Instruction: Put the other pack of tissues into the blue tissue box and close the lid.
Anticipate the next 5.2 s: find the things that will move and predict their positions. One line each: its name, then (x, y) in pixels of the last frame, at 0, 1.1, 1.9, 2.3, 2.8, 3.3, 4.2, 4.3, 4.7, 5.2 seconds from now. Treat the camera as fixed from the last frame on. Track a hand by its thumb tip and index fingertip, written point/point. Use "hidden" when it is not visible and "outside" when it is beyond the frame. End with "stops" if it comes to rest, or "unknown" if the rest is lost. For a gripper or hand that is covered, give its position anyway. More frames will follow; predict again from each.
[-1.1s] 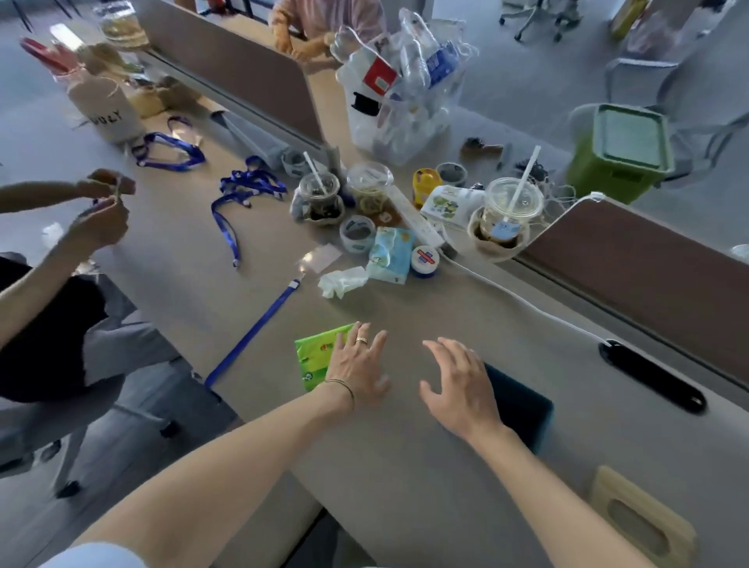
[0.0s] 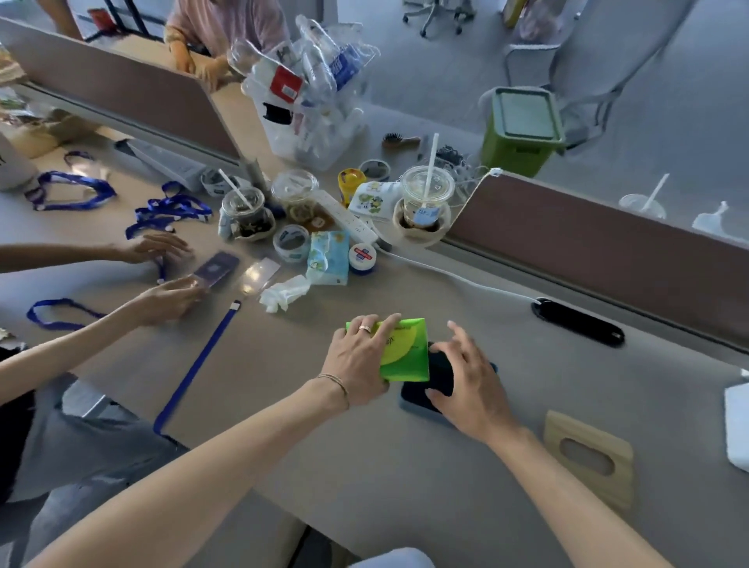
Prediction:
green tissue pack: (390, 349) (448, 398) (445, 392) stops
wooden slotted lid: (588, 458) (588, 458) (588, 458) (590, 459) (590, 460) (590, 451) (445, 394) (444, 394) (444, 390) (447, 389)
left hand: (388, 379)/(395, 312) (427, 422)/(461, 361) (524, 424)/(550, 378) (561, 463)/(571, 415) (552, 474)/(600, 416) (564, 480)/(589, 421) (407, 424)/(433, 363) (408, 421)/(435, 360) (409, 412)/(438, 352) (413, 410)/(443, 353)
right hand: (428, 396)/(434, 354) (468, 438)/(472, 378) (561, 430)/(558, 407) (633, 496)/(631, 463) (636, 496)/(635, 458) (613, 502)/(629, 430) (463, 440)/(475, 360) (462, 442)/(475, 362) (459, 438)/(476, 362) (464, 434)/(477, 360)

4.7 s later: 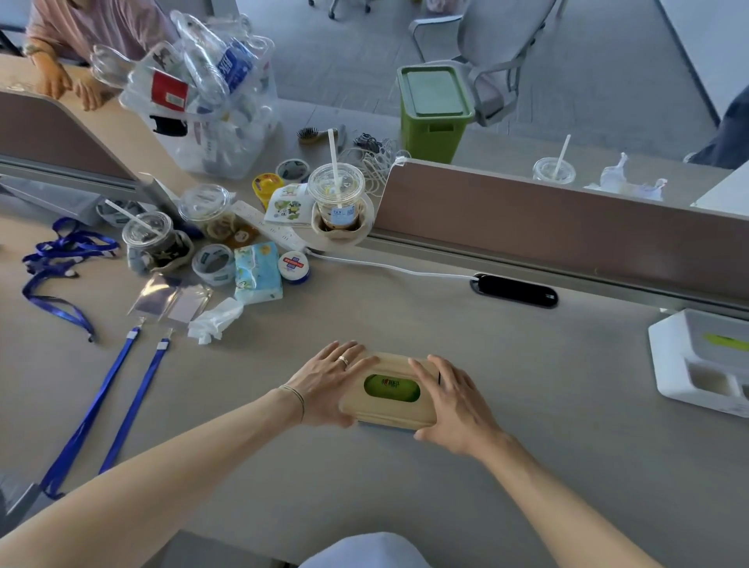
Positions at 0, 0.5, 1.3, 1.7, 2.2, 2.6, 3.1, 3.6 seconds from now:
green tissue pack: (391, 389) (391, 389) (391, 389) (391, 389) (391, 389) (398, 387) (447, 387) (586, 379)
wooden slotted lid: (391, 389) (394, 387) (395, 388) (395, 389) (396, 389) (397, 387) (448, 386) (589, 378)
blue tissue box: (390, 401) (390, 401) (390, 401) (390, 401) (390, 401) (397, 406) (446, 406) (588, 398)
left hand: (357, 422)/(377, 354) (361, 418)/(382, 354) (363, 420)/(383, 354) (365, 419)/(383, 354) (367, 421)/(378, 359) (383, 408)/(369, 349) (437, 408)/(425, 354) (594, 404)/(580, 348)
right hand: (411, 435)/(415, 355) (415, 430)/(416, 354) (417, 430)/(419, 394) (417, 430)/(419, 393) (418, 428)/(416, 379) (409, 417)/(438, 364) (450, 414)/(487, 365) (585, 403)/(619, 361)

